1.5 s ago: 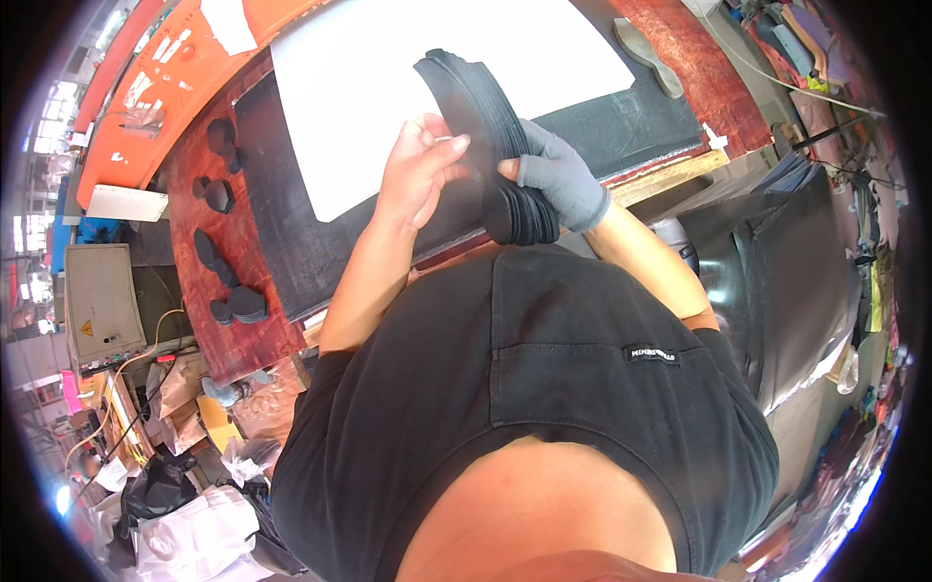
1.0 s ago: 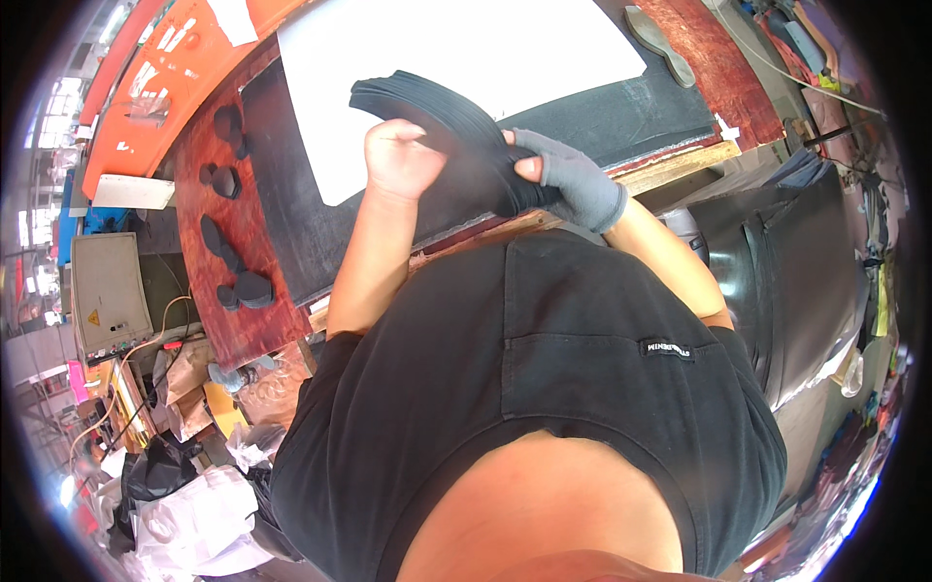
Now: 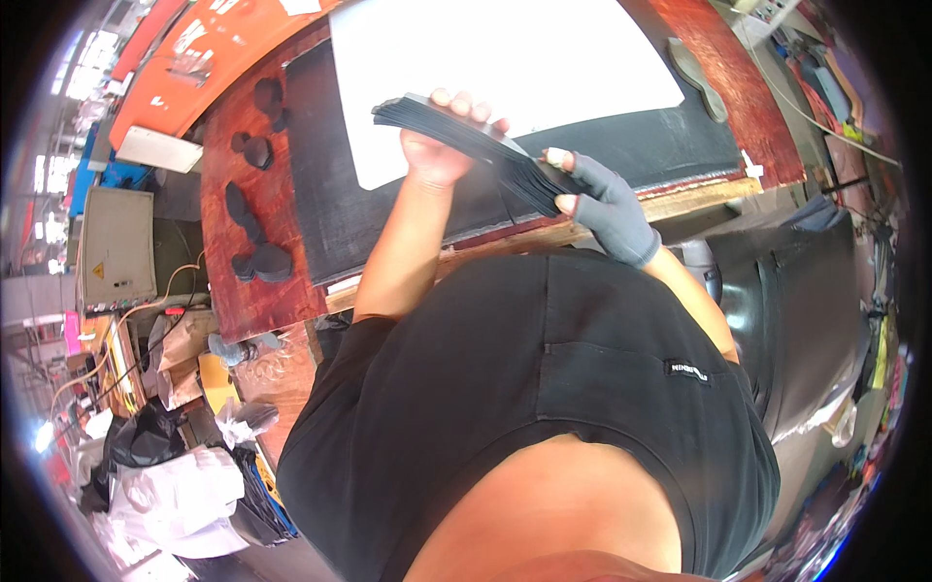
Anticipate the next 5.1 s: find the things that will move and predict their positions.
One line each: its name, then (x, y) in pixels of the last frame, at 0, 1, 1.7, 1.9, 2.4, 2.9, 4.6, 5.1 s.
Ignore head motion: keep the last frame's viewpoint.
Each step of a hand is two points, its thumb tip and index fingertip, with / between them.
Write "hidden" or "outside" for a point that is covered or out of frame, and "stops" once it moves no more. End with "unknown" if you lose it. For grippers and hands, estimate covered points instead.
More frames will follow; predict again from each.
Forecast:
stack of black sole cutouts: (478, 148) (482, 141) (484, 150) (494, 178) (508, 176) (509, 170) hidden hidden
left hand: (427, 123)/(436, 100) (441, 140)/(442, 101) (445, 162)/(433, 125) (447, 191)/(461, 147) (487, 187)/(487, 152) (490, 188)/(474, 167) (720, 178)/(725, 158) (768, 243)/(764, 236)
right hand: (561, 201)/(545, 158) (564, 181)/(544, 156) (530, 179)/(532, 150) (531, 199)/(529, 175) (537, 190)/(538, 160) (534, 179)/(529, 142) (884, 389)/(890, 362) (860, 380)/(861, 359)

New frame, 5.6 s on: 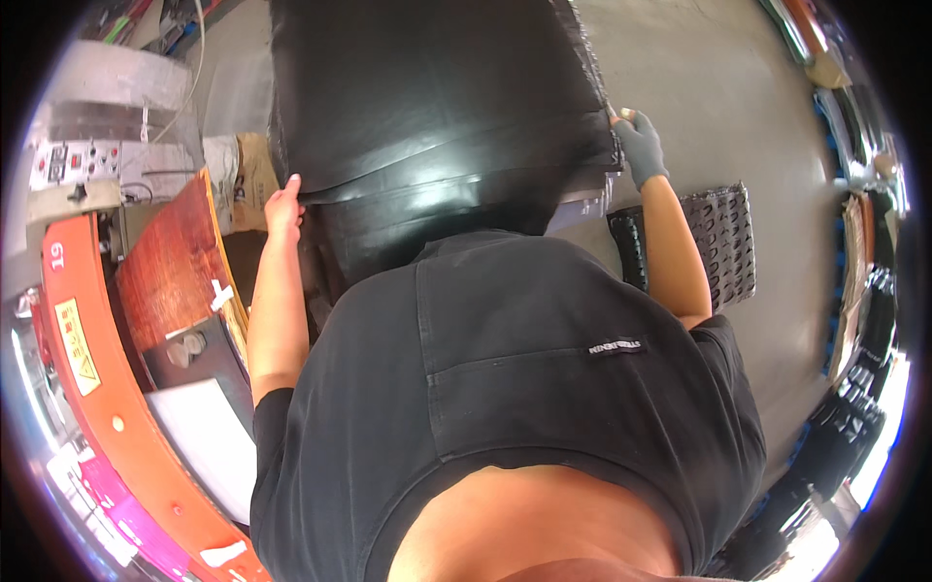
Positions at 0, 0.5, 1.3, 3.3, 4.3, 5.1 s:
large glossy black rubber sheets: (437, 87) (437, 40) (410, 115) (232, 547) (274, 476) (268, 457)
left hand: (297, 175)/(298, 194) (286, 155)/(290, 173) (375, 273)/(393, 283) unknown
right hand: (614, 119)/(619, 117) (589, 104)/(598, 103) (467, 274)/(445, 233) unknown

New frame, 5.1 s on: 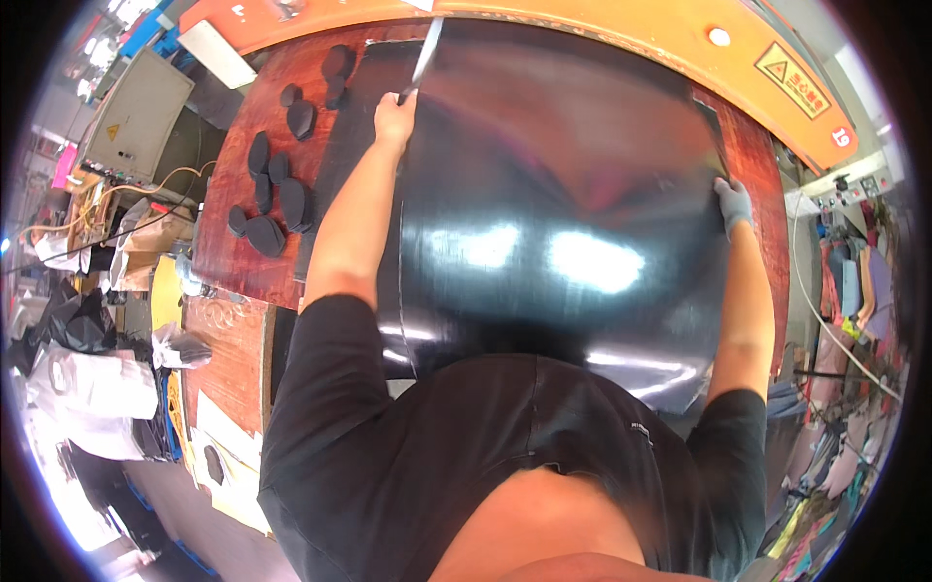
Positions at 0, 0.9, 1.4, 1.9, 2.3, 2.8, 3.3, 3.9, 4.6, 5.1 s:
large glossy black rubber sheets: (561, 204) (524, 275) (531, 240) (560, 180) (558, 188) (541, 202) (544, 192) (529, 172) (518, 172) (553, 199)
left hand: (418, 97)/(402, 98) (365, 225)/(362, 233) (354, 239)/(353, 236) (393, 143)/(387, 142) (422, 146)/(423, 150) (414, 153)/(411, 153) (417, 148)/(418, 148) (404, 249)/(404, 252) (412, 258)/(416, 242) (395, 220)/(390, 223)
right hand: (714, 179)/(720, 179) (695, 308)/(689, 308) (677, 289)/(658, 292) (702, 177)/(695, 184) (705, 259)/(708, 248) (704, 276)/(699, 265) (710, 287)/(727, 276) (528, 252)/(520, 233) (523, 269)/(518, 256) (602, 257)/(609, 236)

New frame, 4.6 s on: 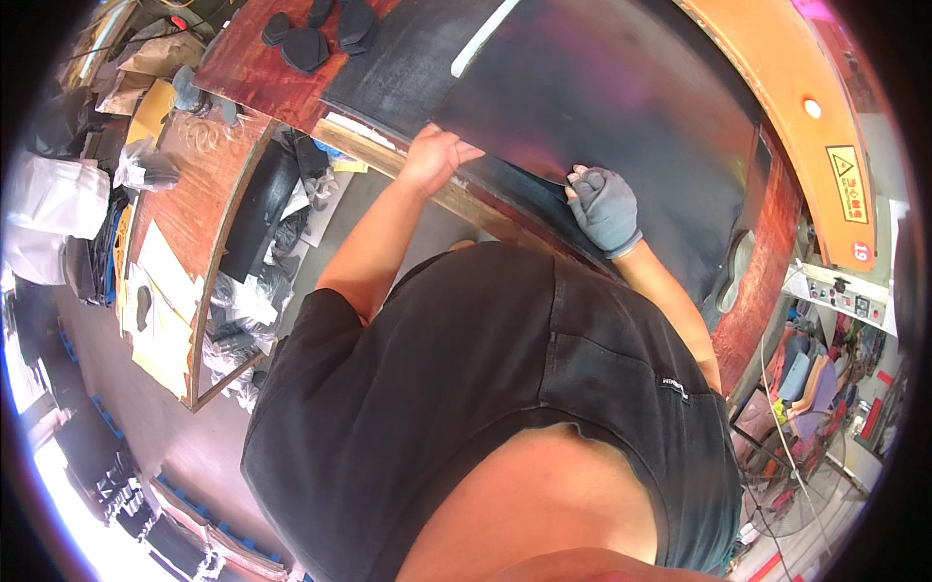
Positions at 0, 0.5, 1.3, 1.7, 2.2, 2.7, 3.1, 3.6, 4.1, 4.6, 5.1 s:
large glossy black rubber sheets: (612, 102) (613, 145) (634, 162) (663, 160) (683, 174) (673, 170) (637, 163) (609, 158) (605, 164) (605, 163) (632, 123)
left hand: (461, 131)/(471, 117) (457, 88)/(441, 92) (633, 218)/(665, 196) (665, 279)/(688, 261) (677, 279)/(687, 279) (654, 287)/(678, 282) (578, 113)/(588, 86) (431, 83)/(433, 83) (455, 83)/(461, 90) stops
right hand: (572, 191)/(573, 176) (646, 217)/(660, 202) (678, 302)/(682, 288) (678, 295)/(681, 284) (686, 293)/(682, 286) (686, 296)/(684, 286) (682, 288)/(681, 293) (695, 285)/(688, 296) (702, 282)/(695, 283) (702, 291)/(694, 291) (701, 269)/(707, 271)

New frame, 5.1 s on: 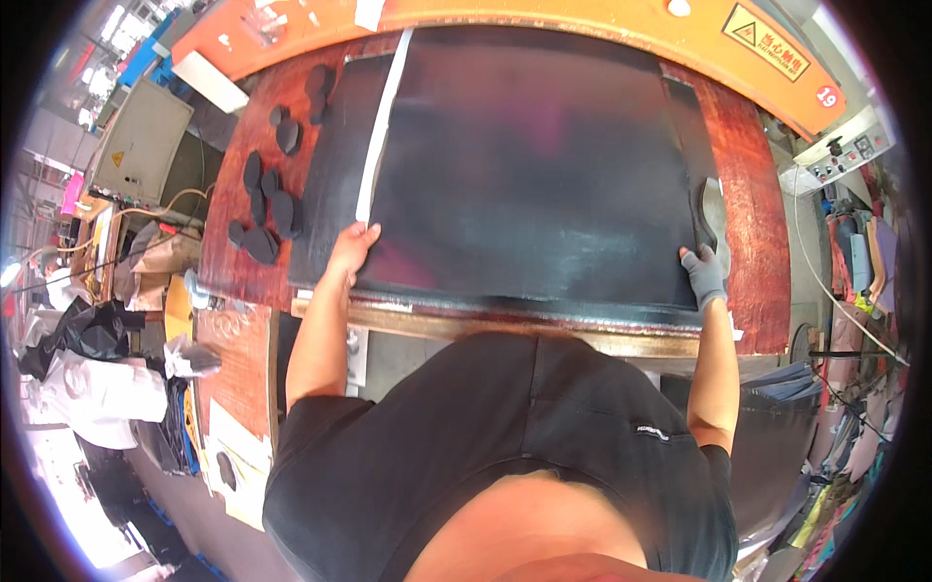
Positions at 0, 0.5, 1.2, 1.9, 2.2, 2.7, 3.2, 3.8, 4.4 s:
large glossy black rubber sheets: (532, 167) (520, 117) (542, 129) (560, 127) (566, 118) (573, 123) (576, 124) (564, 126) (535, 141)
left hand: (380, 227)/(384, 229) (380, 134)/(383, 147) (367, 155)/(360, 163) (648, 214)/(655, 190) (656, 207)/(662, 189) (659, 208)/(666, 203) (660, 218)/(666, 212) (654, 227)/(668, 216) (387, 158)/(366, 152)
right hand: (683, 249)/(695, 245) (669, 171)/(685, 161) (677, 196)/(679, 201) (674, 214)/(673, 200) (673, 213)/(673, 201) (672, 214)/(672, 203) (674, 217)/(673, 203) (681, 220)/(673, 219) (684, 212)/(689, 224)

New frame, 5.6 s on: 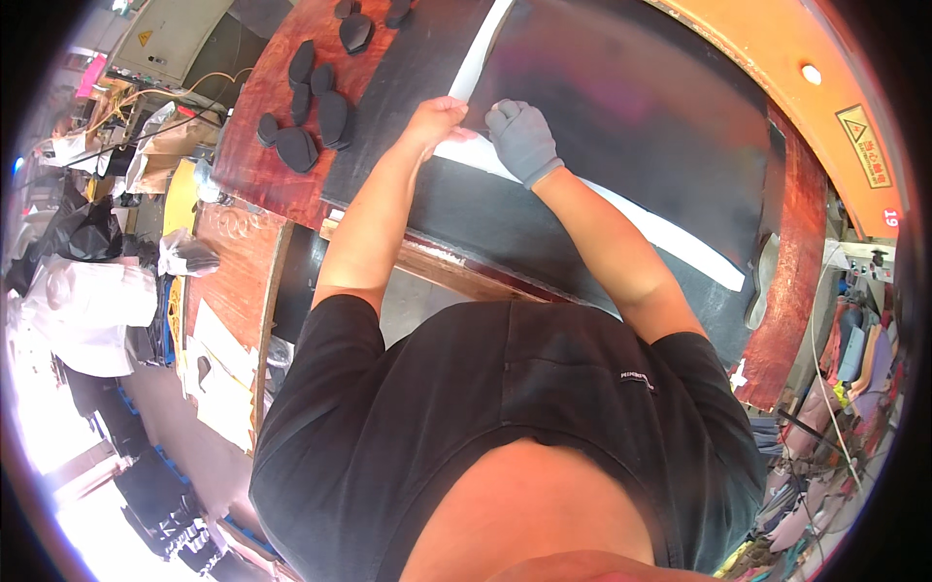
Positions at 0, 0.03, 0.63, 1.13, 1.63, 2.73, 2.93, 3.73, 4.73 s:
large glossy black rubber sheets: (626, 116) (626, 117) (632, 118) (627, 127) (641, 123) (635, 112) (631, 116) (646, 131) (643, 145)
left hand: (465, 107)/(469, 109) (465, 107)/(468, 109) (464, 105)/(465, 109) (472, 116)/(466, 118) (459, 85)/(463, 103) (468, 94)/(481, 101) (465, 90)/(477, 98) (471, 93)/(459, 79) (477, 96)/(467, 104)
right hand: (492, 128)/(491, 123) (492, 127)/(491, 121) (485, 128)/(490, 113) (507, 150)/(515, 124) (491, 138)/(504, 108) (499, 122)/(494, 98) (498, 123)/(495, 98) (744, 254)/(745, 259) (740, 258)/(742, 262)

